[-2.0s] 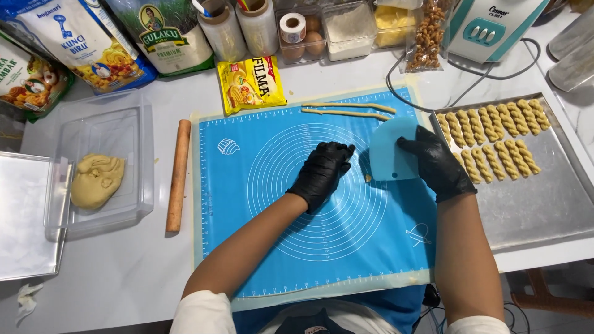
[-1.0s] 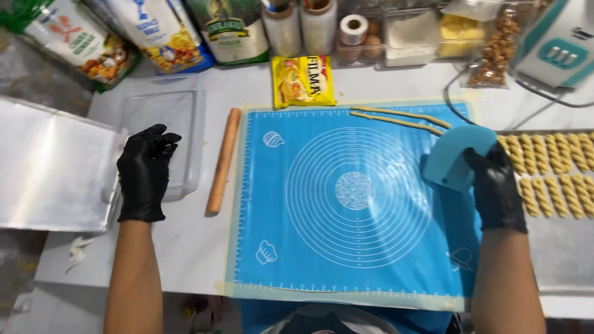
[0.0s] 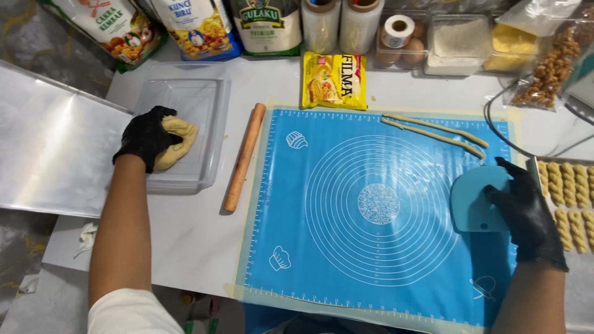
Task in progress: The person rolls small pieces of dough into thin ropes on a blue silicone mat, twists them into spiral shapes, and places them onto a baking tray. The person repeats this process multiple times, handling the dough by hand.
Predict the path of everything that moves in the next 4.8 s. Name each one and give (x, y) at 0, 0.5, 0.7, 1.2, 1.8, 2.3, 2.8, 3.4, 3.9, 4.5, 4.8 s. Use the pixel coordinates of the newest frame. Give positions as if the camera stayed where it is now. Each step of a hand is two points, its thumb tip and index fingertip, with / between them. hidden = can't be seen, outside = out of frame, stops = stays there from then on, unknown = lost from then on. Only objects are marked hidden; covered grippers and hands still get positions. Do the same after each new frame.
thin dough rope: (433, 135) (433, 135) (433, 135) (433, 137) (430, 140) (367, 181) (363, 187) (365, 190) (358, 194) (352, 198) (352, 198)
left hand: (180, 138)/(173, 114) (323, 136)/(327, 116) (367, 129)/(366, 117) (391, 118)/(382, 117) (383, 109)/(374, 107) (321, 157)/(314, 164) (304, 190)/(294, 173) (333, 197)/(338, 168) (314, 167)/(348, 156) (318, 164)/(345, 154) (322, 166)/(332, 157)
right hand: (486, 188)/(503, 158) (488, 166)/(494, 152) (488, 159)/(488, 149) (481, 151)/(486, 146) (484, 156)/(485, 151) (417, 186)/(420, 175) (419, 180)/(414, 153) (378, 223)/(395, 182) (392, 231)/(384, 214) (396, 239)/(386, 218) (389, 220)/(389, 216)

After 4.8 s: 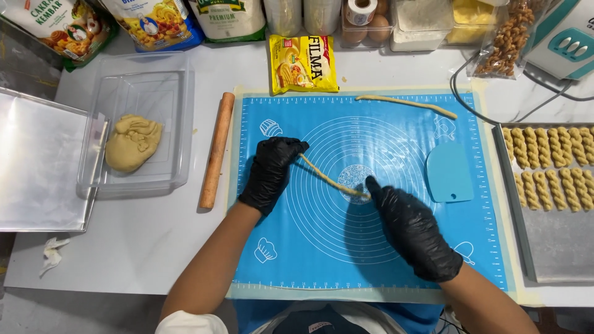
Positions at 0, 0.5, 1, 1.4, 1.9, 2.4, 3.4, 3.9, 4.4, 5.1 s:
thin dough rope: (330, 181) (337, 171) (336, 178) (335, 184) (333, 187) (338, 181) (339, 187) (336, 184) (340, 180) (346, 179)
left hand: (297, 153)/(307, 143) (294, 194)/(301, 165) (297, 175)/(303, 147) (292, 177)/(301, 155) (294, 172)/(294, 151) (305, 181)/(300, 157) (303, 177)/(305, 160) (294, 169)/(298, 155) (291, 163)/(295, 159) (293, 159)/(305, 160)
right hand: (369, 199)/(368, 196) (384, 196)/(371, 163) (378, 206)/(377, 179) (379, 211)/(369, 188) (366, 211)/(370, 195) (367, 192)/(374, 166) (378, 204)/(382, 193) (388, 190)/(382, 186) (390, 178)/(389, 168) (391, 172)/(397, 142)

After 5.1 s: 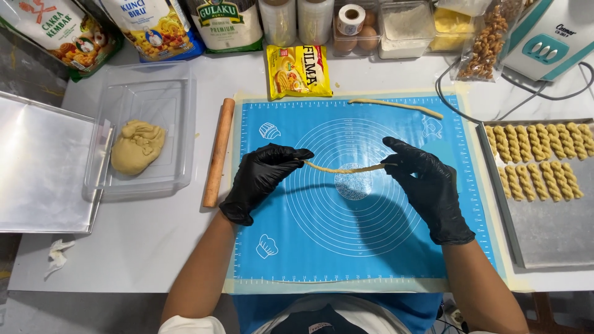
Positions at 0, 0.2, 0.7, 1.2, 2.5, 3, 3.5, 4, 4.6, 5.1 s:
blue plastic dough scraper: (440, 155) (440, 155) (440, 155) (440, 155) (440, 155) (440, 155) (440, 155) (440, 155) (440, 155) (428, 158)
thin dough rope: (344, 171) (340, 179) (338, 189) (333, 188) (337, 167) (346, 171) (343, 166) (329, 174) (332, 174) (340, 174)
left hand: (294, 153)/(305, 155) (313, 164)/(319, 154) (340, 172)/(340, 166) (339, 170)/(339, 169) (330, 170)/(337, 158) (341, 183)/(343, 162) (321, 168)/(327, 162) (320, 177)/(319, 171) (315, 174)/(321, 166) (334, 179)/(339, 165)
right hand: (385, 165)/(390, 136) (376, 162)/(377, 132) (348, 174)/(343, 141) (341, 181)/(336, 147) (363, 169)/(359, 162) (363, 156)/(361, 150) (352, 161)/(350, 151) (350, 172)/(341, 166) (367, 166)/(369, 151) (419, 156)/(453, 120)

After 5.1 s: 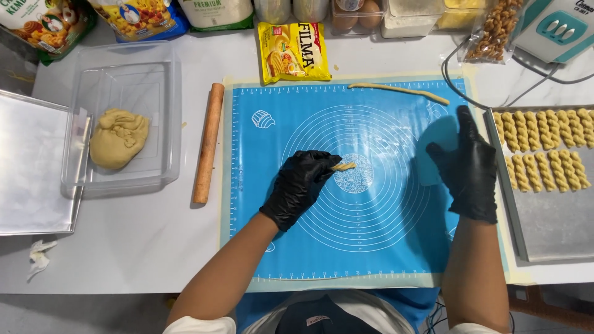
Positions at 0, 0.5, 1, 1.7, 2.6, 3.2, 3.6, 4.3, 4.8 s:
blue plastic dough scraper: (436, 151) (356, 165) (349, 162) (342, 167) (417, 150) stops
thin dough rope: (341, 167) (336, 167) (331, 167) (316, 165) (322, 165) (325, 172) (426, 211) outside outside
left hand: (333, 172)/(339, 157) (333, 169)/(340, 157) (330, 168)/(339, 155) (307, 169)/(314, 154) (313, 168)/(314, 160) (322, 172)/(319, 167) (415, 208)/(417, 203) outside (593, 156)/(592, 149)
right hand: (424, 147)/(463, 108) (354, 160)/(358, 146) (347, 156)/(354, 150) (345, 153)/(353, 134) (343, 170)/(333, 154) (346, 174)/(338, 166) (442, 226)/(436, 210) outside outside

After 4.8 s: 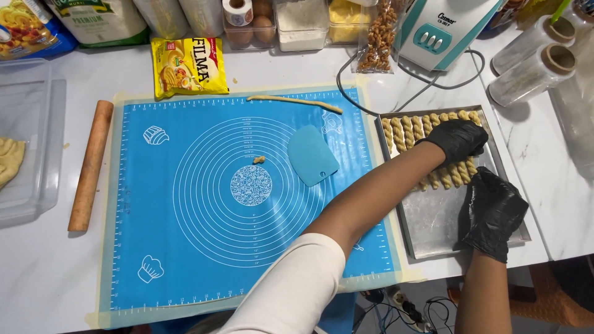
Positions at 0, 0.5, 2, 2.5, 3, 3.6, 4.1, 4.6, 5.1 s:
blue plastic dough scraper: (312, 156) (312, 156) (312, 156) (308, 154) (356, 158) (351, 153) stops
left hand: (472, 151)/(468, 144) (471, 149)/(470, 149) (189, 195)/(203, 177) (195, 195)/(203, 181) (251, 166)/(273, 156) outside (19, 163)/outside (3, 159)/outside outside
right hand: (477, 173)/(483, 168) (477, 176)/(482, 170) (479, 168)/(472, 150) (292, 167)/(321, 117) (358, 132)/(360, 120) (346, 138)/(355, 127) (342, 138)/(347, 136) (347, 127)/(352, 114) (330, 111)/(334, 106)

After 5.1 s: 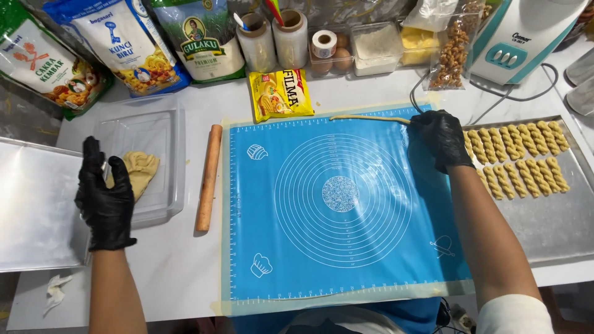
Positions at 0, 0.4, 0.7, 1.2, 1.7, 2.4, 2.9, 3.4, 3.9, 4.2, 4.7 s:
thin dough rope: (374, 118) (360, 110) (306, 104) (317, 182) (313, 190) (324, 187) (324, 187) (316, 189) (322, 191) (315, 194) (310, 194)
left hand: (117, 161)/(92, 142) (253, 176)/(257, 158) (267, 153)/(305, 159) (274, 178)/(285, 172) (273, 188)/(275, 172) (320, 212)/(327, 186) (320, 215)/(324, 185) (301, 210)/(297, 181) (302, 206)/(297, 176) (291, 189)/(300, 162) (282, 169)/(289, 161)
right hand: (411, 122)/(412, 118) (376, 82)/(377, 84) (317, 50)/(316, 51) (349, 164)/(344, 161) (355, 178)/(351, 172) (359, 183)/(352, 174) (362, 180)/(356, 171) (354, 176)/(353, 142) (334, 211)/(342, 169) (336, 238)/(338, 201) (357, 228)/(343, 212)

